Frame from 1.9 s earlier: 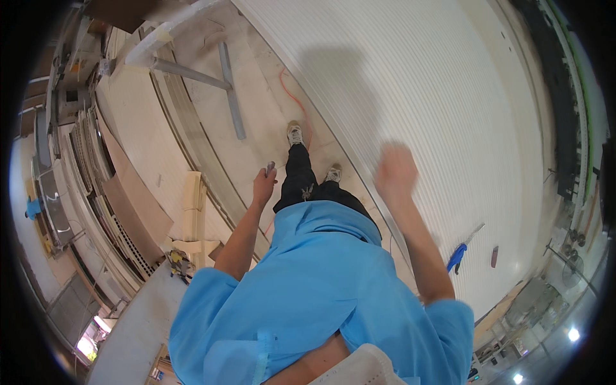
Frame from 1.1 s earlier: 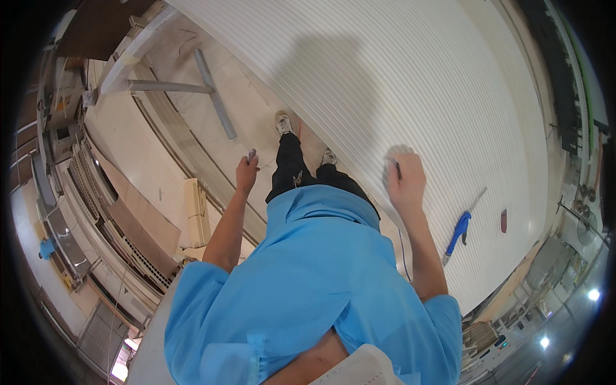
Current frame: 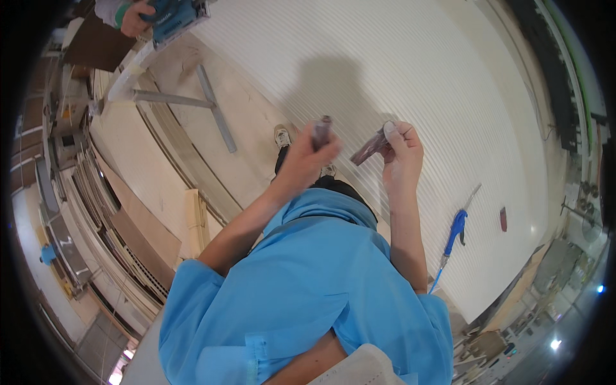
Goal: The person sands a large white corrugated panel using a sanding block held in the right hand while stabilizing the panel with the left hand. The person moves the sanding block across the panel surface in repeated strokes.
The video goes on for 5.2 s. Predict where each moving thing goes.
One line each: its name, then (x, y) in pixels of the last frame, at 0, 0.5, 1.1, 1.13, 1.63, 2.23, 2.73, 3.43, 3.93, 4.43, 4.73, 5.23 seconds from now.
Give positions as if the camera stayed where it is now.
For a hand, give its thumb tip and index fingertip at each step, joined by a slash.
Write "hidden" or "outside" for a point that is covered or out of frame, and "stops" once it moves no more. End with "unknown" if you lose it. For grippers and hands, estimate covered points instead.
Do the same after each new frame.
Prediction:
rolled maroon sandpaper: (321, 133) (348, 159) (336, 153) (337, 152) (338, 149) (341, 157) (343, 162) (355, 169) (287, 141) (234, 126) (199, 107) (227, 128)
folded maroon sandpaper: (372, 145) (381, 169) (371, 161) (371, 160) (370, 159) (373, 159) (373, 164) (383, 165) (391, 156) (307, 70) (347, 111) (406, 186)
left hand: (335, 142)/(328, 138) (371, 174)/(354, 169) (363, 169)/(346, 164) (362, 168)/(345, 164) (358, 161)/(346, 163) (363, 172)/(349, 166) (361, 174)/(349, 170) (375, 182)/(362, 177) (308, 145)/(303, 148) (250, 124)/(246, 126) (214, 101)/(211, 105) (245, 120)/(238, 130)
right hand: (392, 126)/(388, 125) (395, 160)/(386, 151) (391, 149)/(377, 149) (390, 148)/(376, 148) (382, 148)/(372, 141) (377, 151)/(373, 153) (379, 154)/(375, 156) (386, 155)/(381, 157) (393, 161)/(394, 155) (315, 76)/(309, 70) (233, 17)/(233, 10) (404, 181)/(401, 171)

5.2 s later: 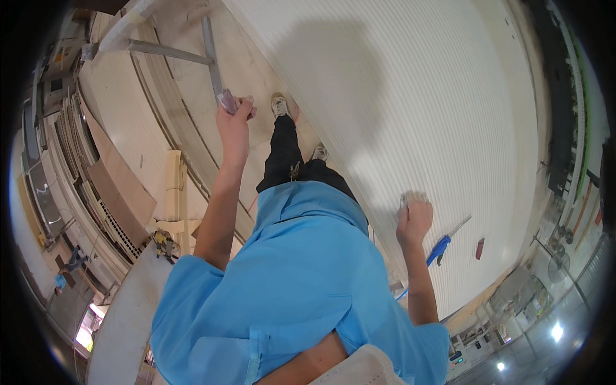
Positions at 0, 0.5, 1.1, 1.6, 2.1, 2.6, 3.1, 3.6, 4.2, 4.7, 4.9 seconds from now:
rolled maroon sandpaper: (227, 101) (225, 74) (290, 23) (292, 25) (292, 23) (287, 23) (223, 40) outside (261, 3) (271, 6) (262, 5)
folded maroon sandpaper: (403, 202) (318, 43) (379, 145) (384, 162) (392, 171) (329, 72) (304, 33) (345, 80) (391, 146) (323, 31) (328, 47)
left hand: (249, 96)/(239, 106) (252, 72)/(240, 84) (296, 25)/(282, 26) (295, 27)/(285, 28) (295, 28)/(285, 28) (295, 24)/(283, 27) (242, 29)/(241, 33) outside/(256, 9) (274, 3)/(260, 10) (280, 5)/(268, 11) (274, 4)/(260, 11)
right hand: (402, 197)/(402, 187) (330, 56)/(326, 50) (378, 145)/(379, 143) (379, 148)/(378, 142) (387, 165)/(386, 160) (343, 95)/(342, 89) (311, 42)/(308, 37) (384, 189)/(384, 183) (387, 143)/(388, 138) (327, 38)/(327, 32) (336, 62)/(339, 57)

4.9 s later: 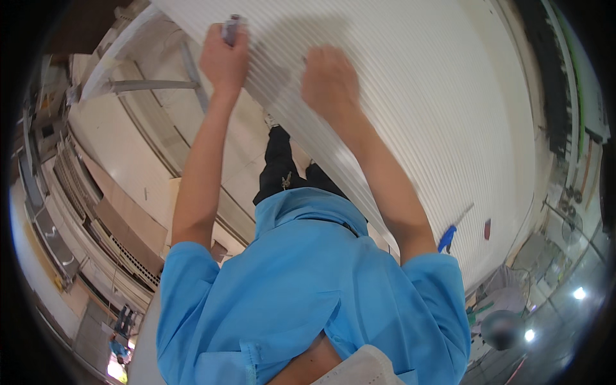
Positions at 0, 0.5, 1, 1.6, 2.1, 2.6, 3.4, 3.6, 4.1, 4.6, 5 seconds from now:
folded maroon sandpaper: (305, 61) (349, 113) (387, 167) (315, 61) (385, 148) (390, 150) (397, 152) (325, 57) (400, 157) (409, 172) (415, 183)
right hand: (316, 75)/(318, 68) (343, 115)/(345, 109) (383, 161)/(383, 157) (313, 64)/(316, 60) (380, 147)/(381, 137) (263, 22)/(265, 18) (393, 148)/(394, 143) (327, 64)/(327, 60) (395, 152)/(395, 143) (287, 28)/(283, 22) (407, 174)/(408, 173)

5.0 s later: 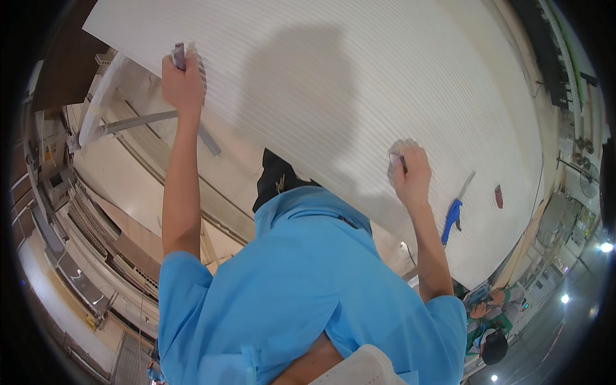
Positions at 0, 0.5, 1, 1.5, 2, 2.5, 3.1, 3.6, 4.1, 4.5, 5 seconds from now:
rolled maroon sandpaper: (179, 56) (180, 56) (182, 57) (181, 56) (181, 54) (183, 54) (153, 42) (153, 38) (216, 33) (263, 45) (268, 58)
folded maroon sandpaper: (401, 162) (378, 140) (382, 143) (387, 146) (392, 149) (380, 144) (364, 139) (311, 89) (255, 46) (235, 125) (241, 109)
left hand: (192, 52)/(183, 65) (194, 52)/(186, 63) (196, 54)/(187, 64) (195, 53)/(187, 65) (195, 52)/(185, 63) (195, 52)/(186, 63) (167, 37)/(158, 46) (164, 35)/(157, 46) (216, 29)/(225, 34) (277, 34)/(277, 47) (269, 64)/(269, 58)
right hand: (390, 154)/(392, 152) (376, 138)/(378, 132) (242, 47)/(241, 41) (341, 116)/(338, 110) (383, 144)/(384, 138) (355, 130)/(354, 123) (358, 135)/(360, 128) (372, 143)/(374, 133) (257, 52)/(260, 47) (255, 116)/(253, 115) (251, 100)/(254, 99)

